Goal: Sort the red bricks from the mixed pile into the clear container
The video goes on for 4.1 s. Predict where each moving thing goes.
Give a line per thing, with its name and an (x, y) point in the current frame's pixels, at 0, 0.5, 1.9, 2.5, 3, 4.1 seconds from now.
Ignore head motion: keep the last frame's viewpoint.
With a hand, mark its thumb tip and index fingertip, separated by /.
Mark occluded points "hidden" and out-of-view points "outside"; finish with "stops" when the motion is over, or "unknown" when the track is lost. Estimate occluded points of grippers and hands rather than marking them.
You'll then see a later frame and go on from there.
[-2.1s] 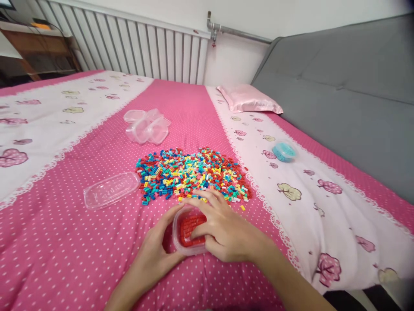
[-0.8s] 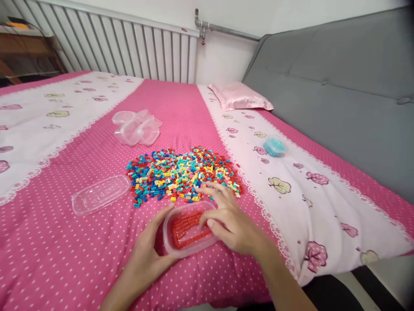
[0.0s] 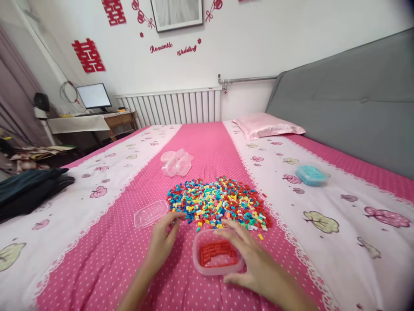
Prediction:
small red brick: hidden hidden (210, 237) (217, 243) hidden hidden
left hand: (180, 220)/(187, 217) (199, 215)/(194, 211) (209, 236)/(211, 238) (210, 280)/(194, 222) (214, 268)/(202, 228) (214, 268)/(204, 229)
right hand: (226, 281)/(215, 235) (222, 294)/(214, 236) (222, 242)/(211, 238) (223, 245)/(215, 246) (226, 255)/(217, 257) (218, 252)/(217, 258)

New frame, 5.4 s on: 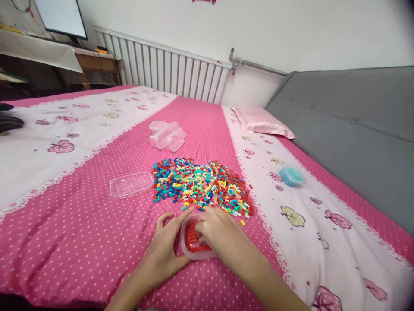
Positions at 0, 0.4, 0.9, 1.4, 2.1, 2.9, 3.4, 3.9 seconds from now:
small red brick: hidden hidden hidden hidden (254, 204) (253, 205) (253, 204) (203, 229)
left hand: (196, 249)/(191, 210) (195, 248)/(192, 210) (193, 247)/(192, 210) (185, 243)/(189, 212) (186, 243)/(189, 212) (184, 246)/(191, 215) stops
right hand: (198, 234)/(200, 237) (202, 241)/(207, 244) (239, 209)/(229, 209) (254, 205)/(247, 202) (260, 209)/(252, 201) (257, 208)/(251, 202) (254, 206)/(251, 206) (209, 230)/(205, 233)

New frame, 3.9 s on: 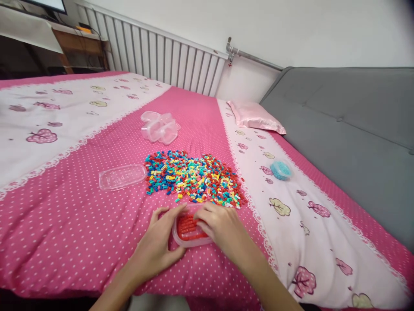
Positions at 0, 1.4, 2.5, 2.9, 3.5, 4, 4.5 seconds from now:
right hand: (201, 221)/(197, 225) (198, 226)/(196, 228) (200, 223)/(194, 228) (227, 203)/(217, 206) (244, 201)/(238, 199) (245, 205)/(238, 201) (247, 205)/(240, 197)

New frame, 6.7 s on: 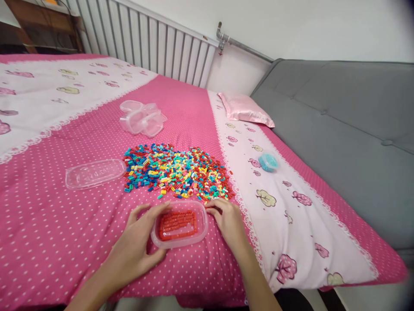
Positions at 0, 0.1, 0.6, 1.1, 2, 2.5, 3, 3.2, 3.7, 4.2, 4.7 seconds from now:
small red brick: (206, 207) (206, 207) (212, 201) (187, 218) hidden hidden hidden hidden hidden hidden hidden
left hand: (160, 237)/(168, 206) (160, 237)/(169, 206) (159, 239)/(170, 208) (161, 241)/(170, 208) (159, 246)/(172, 209) stops
right hand: (209, 208)/(204, 210) (209, 208)/(204, 209) (216, 201)/(211, 203) (194, 217)/(182, 226) (187, 218)/(192, 228) (190, 223)/(192, 231) (188, 222)/(191, 230) (189, 222)/(191, 230) (189, 220)/(193, 228) stops

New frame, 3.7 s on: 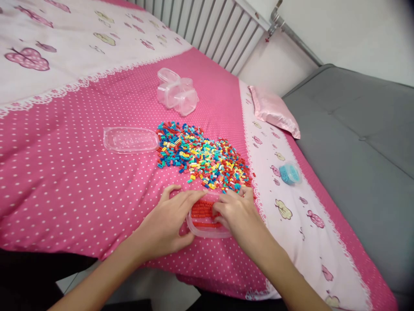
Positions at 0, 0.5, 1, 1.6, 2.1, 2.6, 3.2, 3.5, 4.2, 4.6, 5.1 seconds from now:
right hand: (214, 208)/(218, 217) (212, 208)/(218, 216) (214, 208)/(217, 217) (212, 209)/(217, 217) (213, 207)/(218, 216) (212, 210)/(218, 215) (214, 209)/(219, 214) (199, 211)/(204, 215) (196, 212)/(200, 217) (198, 212)/(201, 216) (196, 214)/(196, 216)

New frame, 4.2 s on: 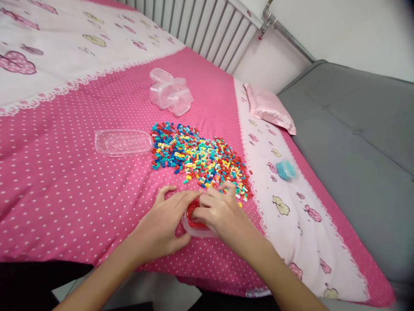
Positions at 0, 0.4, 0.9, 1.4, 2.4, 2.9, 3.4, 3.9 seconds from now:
clear plastic container with red bricks: (206, 215) (205, 215) (205, 215) (205, 215) (207, 212) (207, 211) (205, 209) (196, 205)
left hand: (183, 227)/(205, 197) (184, 226)/(206, 194) (184, 226)/(203, 196) (184, 226)/(204, 194) (184, 223)/(201, 194) (185, 220)/(200, 192) (184, 216)/(199, 189) (179, 213)/(190, 185)
right hand: (193, 213)/(197, 218) (194, 212)/(197, 217) (193, 214)/(192, 217) (193, 217)/(191, 220) (228, 212)/(219, 218) (255, 198)/(248, 188) (234, 198)/(232, 187) (242, 198)/(240, 189)

